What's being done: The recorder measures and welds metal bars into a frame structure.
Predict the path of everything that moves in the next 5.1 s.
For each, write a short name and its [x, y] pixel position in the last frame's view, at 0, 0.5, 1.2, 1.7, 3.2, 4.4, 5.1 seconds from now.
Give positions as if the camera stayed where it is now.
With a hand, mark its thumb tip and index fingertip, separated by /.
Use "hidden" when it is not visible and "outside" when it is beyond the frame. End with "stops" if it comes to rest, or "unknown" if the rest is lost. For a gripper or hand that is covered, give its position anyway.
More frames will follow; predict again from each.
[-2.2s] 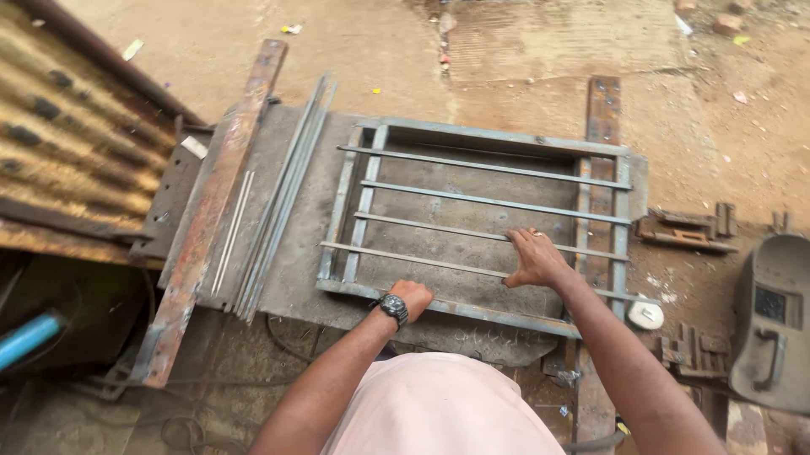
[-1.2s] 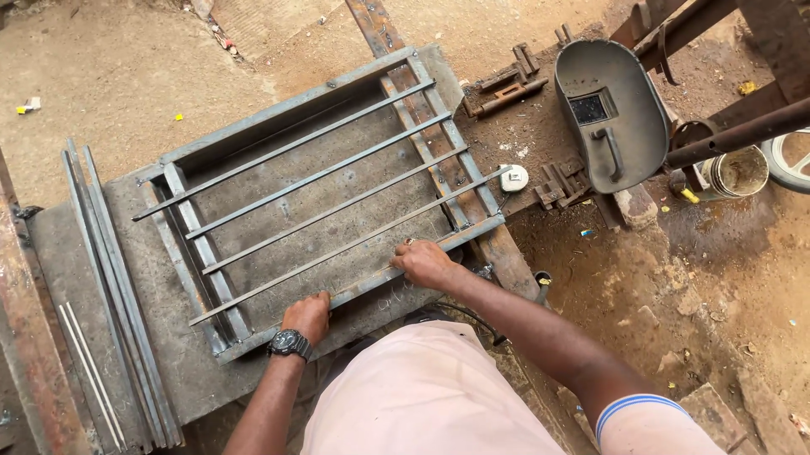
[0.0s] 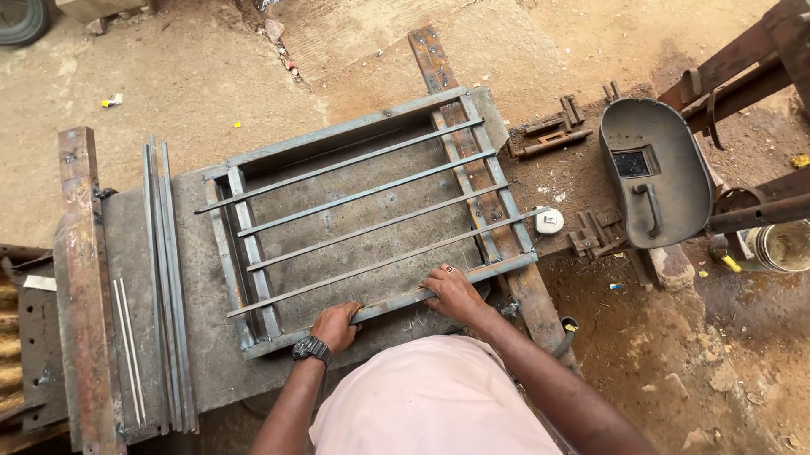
steel frame with bars: [370, 220] [379, 222] [361, 221] [347, 219] [293, 223] [283, 223] [294, 221]
left hand: [358, 327]/[360, 307] [364, 323]/[361, 308] [357, 302]/[330, 250] [323, 291]/[315, 246] [260, 302]/[254, 256] [243, 161]/[239, 149] [240, 161]/[238, 151]
right hand: [429, 305]/[423, 286] [427, 310]/[423, 290] [440, 270]/[430, 212] [427, 257]/[410, 212] [375, 267]/[355, 228] [353, 305]/[350, 296] [361, 314]/[352, 297]

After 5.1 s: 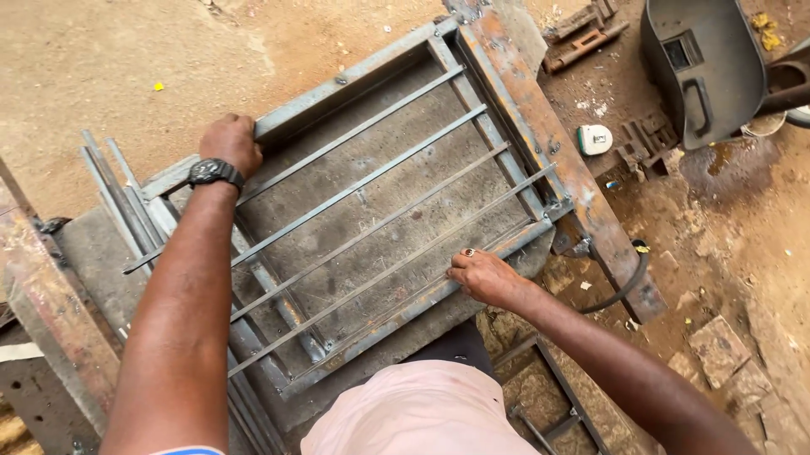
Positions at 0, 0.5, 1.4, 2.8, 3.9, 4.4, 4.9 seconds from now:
steel frame with bars: [367, 209] [379, 213] [373, 195] [361, 263] [351, 214] [332, 309] hidden
left hand: [256, 145]/[249, 132] [265, 140]/[266, 140] [261, 116]/[262, 110] [391, 330]/[392, 329] [432, 442]/outside outside outside
right hand: [466, 288]/[450, 273] [470, 300]/[448, 283] [474, 273]/[456, 255] [463, 291]/[453, 270] [451, 199]/[447, 184] unknown

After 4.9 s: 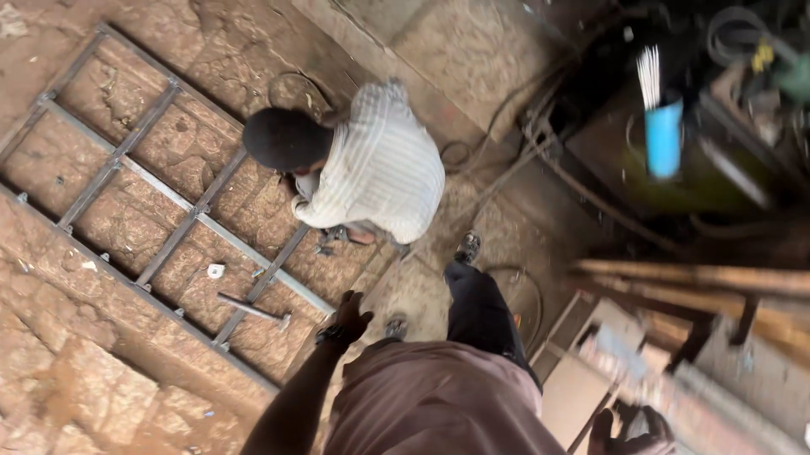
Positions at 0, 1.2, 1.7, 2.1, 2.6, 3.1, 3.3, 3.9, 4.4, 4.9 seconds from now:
left hand: [370, 316]/[358, 294] [308, 76]/[308, 66] [345, 75]/[334, 70] [396, 97]/[382, 114] [467, 93]/[462, 112] [427, 9]/[424, 29] outside/[436, 16] outside outside outside
right hand: [610, 421]/[650, 428] [433, 120]/[460, 123] [467, 29]/[482, 17] outside outside outside/[367, 15] [379, 37]/[367, 56] [377, 97]/[361, 125] [373, 105]/[360, 126] [378, 113]/[366, 128]

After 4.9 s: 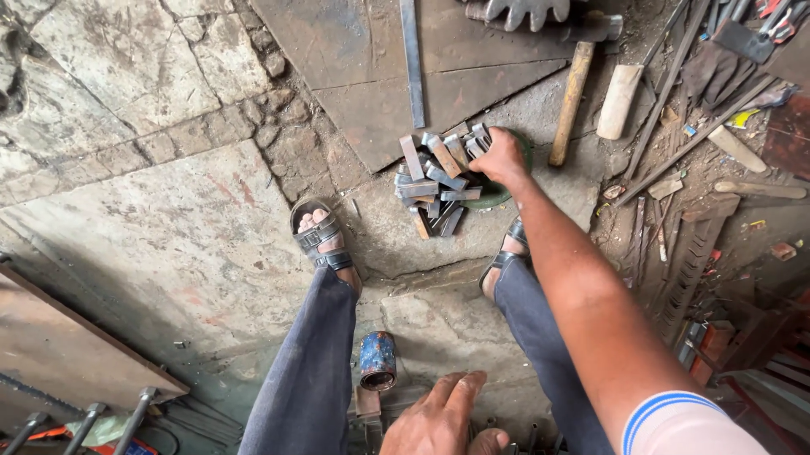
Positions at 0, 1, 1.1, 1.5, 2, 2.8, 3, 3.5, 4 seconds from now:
bunch of U-shaped metal pieces: [481, 142] [473, 312] [478, 316] [489, 305] [485, 302] [455, 293] [468, 319] [461, 320] [455, 303]
left hand: [502, 435]/[474, 374] [457, 311]/[481, 301] [455, 314]/[481, 309] [490, 336]/[495, 324] [466, 317]/[464, 296] [486, 318]/[485, 301] [504, 341]/[506, 316] [488, 326]/[485, 308] [486, 329]/[476, 304]
right hand: [472, 169]/[484, 138] [485, 345]/[476, 310] [495, 347]/[488, 313] [504, 344]/[507, 319] [509, 335]/[506, 310] [558, 288]/[548, 277] [520, 235]/[532, 224] [515, 198]/[539, 181] [546, 273]/[526, 259]

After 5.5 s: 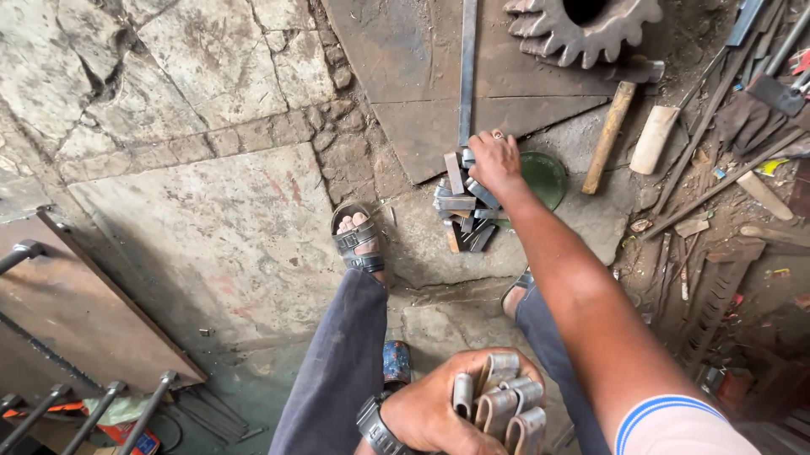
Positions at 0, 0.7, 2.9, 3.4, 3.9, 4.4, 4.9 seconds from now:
bunch of U-shaped metal pieces: [501, 402] [505, 410] hidden outside outside outside outside
right hand: [477, 169]/[474, 148] [432, 176]/[443, 154] unknown

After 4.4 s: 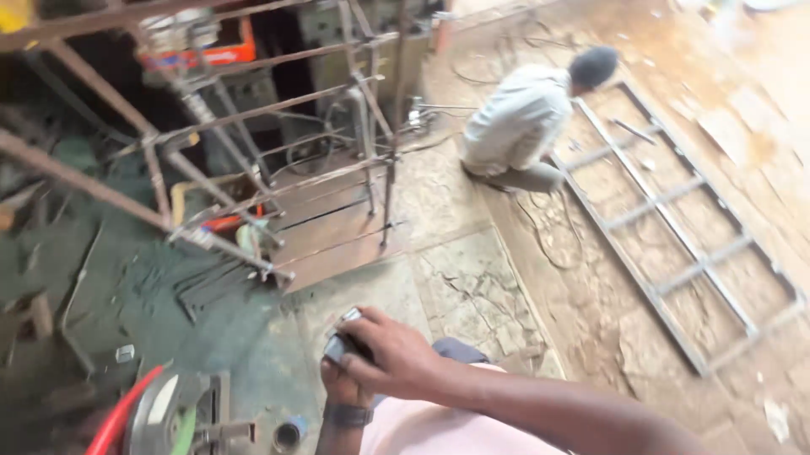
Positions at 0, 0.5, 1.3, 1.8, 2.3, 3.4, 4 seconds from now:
bunch of U-shaped metal pieces: [346, 339] [563, 317] [704, 212] [754, 183] [783, 124] outside outside
left hand: [323, 365]/[348, 321] [528, 308]/[547, 294] [699, 190]/[712, 201] [747, 163]/[755, 171] [777, 116]/[770, 109] outside outside
right hand: [351, 368]/[341, 336] [597, 324]/[597, 296] [779, 382]/[787, 366] unknown

